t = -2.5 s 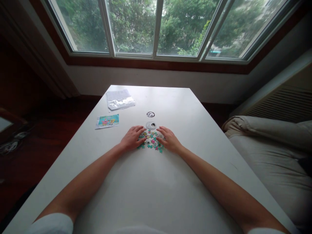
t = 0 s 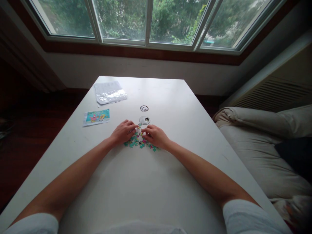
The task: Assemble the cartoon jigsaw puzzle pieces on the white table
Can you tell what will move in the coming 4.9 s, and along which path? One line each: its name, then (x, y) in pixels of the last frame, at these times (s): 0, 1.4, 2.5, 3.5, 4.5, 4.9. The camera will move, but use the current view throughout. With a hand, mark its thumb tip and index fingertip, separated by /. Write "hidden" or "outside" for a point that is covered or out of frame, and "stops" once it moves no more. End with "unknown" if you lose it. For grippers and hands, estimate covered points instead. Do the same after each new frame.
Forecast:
left hand: (136, 130)/(140, 128) (127, 124)/(131, 123) (124, 136)/(124, 136) (129, 136)/(132, 136) (139, 133)/(138, 133) (142, 135)/(141, 136)
right hand: (143, 136)/(142, 134) (152, 126)/(150, 126) (151, 127)/(149, 128) (151, 128)/(149, 129) (144, 132)/(143, 132) (146, 129)/(147, 129)

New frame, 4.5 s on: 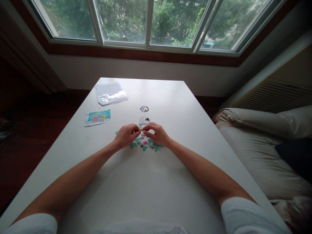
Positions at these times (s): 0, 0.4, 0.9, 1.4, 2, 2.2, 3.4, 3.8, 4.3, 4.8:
left hand: (139, 132)/(138, 133) (143, 135)/(141, 135) (145, 141)/(144, 138) (140, 137)/(139, 137) (145, 142)/(147, 139) (145, 143)/(147, 140) (147, 145)/(147, 142) (146, 145)/(148, 141) (143, 141)/(143, 141) (137, 134)/(140, 128)
right hand: (144, 132)/(144, 132) (146, 129)/(147, 129) (149, 127)/(151, 127) (147, 132)/(147, 132) (149, 129)/(150, 129) (148, 130)/(149, 129) (147, 132)/(146, 131) (147, 131)/(147, 131) (150, 129)/(149, 129) (147, 133)/(143, 129)

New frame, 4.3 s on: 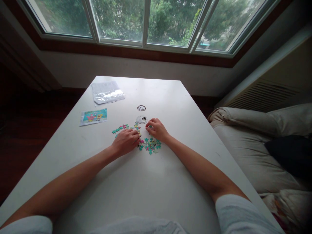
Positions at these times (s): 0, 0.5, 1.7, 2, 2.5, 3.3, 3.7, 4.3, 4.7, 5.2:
left hand: (140, 139)/(140, 140) (134, 133)/(137, 127) (138, 135)/(140, 135) (138, 136)/(142, 136) stops
right hand: (147, 128)/(146, 128) (145, 131)/(140, 128) (144, 131)/(141, 129) (145, 130)/(142, 128) (148, 129)/(145, 129) (145, 132)/(144, 130) stops

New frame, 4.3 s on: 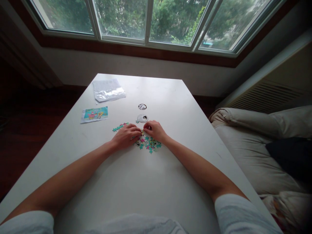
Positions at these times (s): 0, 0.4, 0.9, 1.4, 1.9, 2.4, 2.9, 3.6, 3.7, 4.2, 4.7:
pile of colorful jigsaw pieces: (143, 140) (144, 140) (144, 140) (143, 140) (143, 139) (143, 139) (142, 138) (140, 131) stops
left hand: (139, 137)/(143, 136) (140, 137)/(143, 136) (140, 137)/(143, 136) (139, 137)/(143, 136) (139, 137)/(143, 136) (137, 134)/(138, 136) (141, 142)/(143, 140) (133, 147)/(140, 139) (133, 146)/(140, 138) (130, 141)/(132, 128) (134, 138)/(132, 124)
right hand: (144, 130)/(145, 130) (143, 130)/(144, 130) (144, 130)/(144, 130) (144, 130)/(144, 130) (146, 127)/(145, 128) (152, 122)/(151, 123) (148, 144)/(147, 130) (150, 135)/(149, 124) (150, 132)/(150, 123) (159, 123)/(154, 121) (146, 135)/(148, 123)

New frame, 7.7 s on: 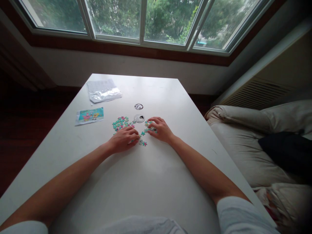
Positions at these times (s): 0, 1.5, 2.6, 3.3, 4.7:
left hand: (138, 141)/(141, 140) (142, 146)/(146, 143) (118, 131)/(120, 130) (118, 133)/(121, 131) (124, 136)/(125, 134)
right hand: (149, 131)/(149, 129) (147, 131)/(146, 129) (141, 125)/(140, 126) stops

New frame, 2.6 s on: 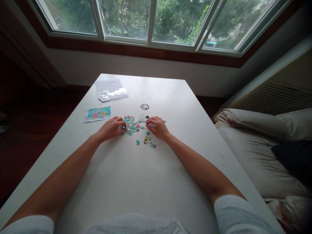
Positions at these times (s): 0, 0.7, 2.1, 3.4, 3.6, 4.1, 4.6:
left hand: (125, 130)/(126, 129) (124, 132)/(127, 130) (130, 134)/(131, 133) (131, 135)/(132, 134) (131, 137)/(132, 135) (128, 140)/(130, 139) (138, 142)/(137, 141)
right hand: (147, 125)/(146, 126) (146, 126)/(145, 127) (146, 125)/(146, 127) (146, 125)/(146, 127) (147, 124)/(147, 126) (175, 108)/(172, 110) (164, 116)/(163, 117)

